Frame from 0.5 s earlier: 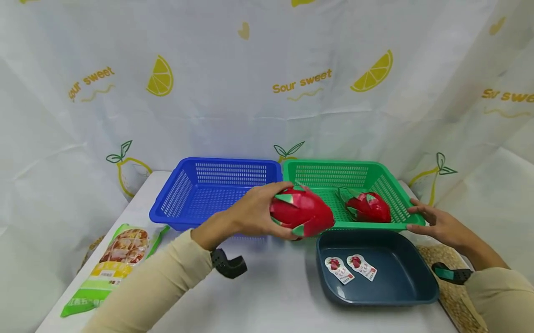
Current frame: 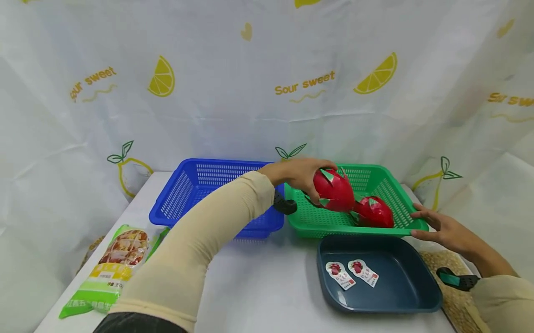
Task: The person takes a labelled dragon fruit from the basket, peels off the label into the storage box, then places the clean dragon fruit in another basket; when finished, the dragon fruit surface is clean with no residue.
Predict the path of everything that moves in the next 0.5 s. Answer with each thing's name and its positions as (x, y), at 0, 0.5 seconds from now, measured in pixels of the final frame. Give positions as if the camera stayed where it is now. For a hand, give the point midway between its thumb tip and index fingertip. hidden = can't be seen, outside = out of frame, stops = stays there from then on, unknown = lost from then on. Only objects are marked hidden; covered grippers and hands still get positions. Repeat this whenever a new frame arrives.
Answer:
red dragon fruit with green tips: (333, 190) (336, 209)
left hand: (337, 186) (339, 209)

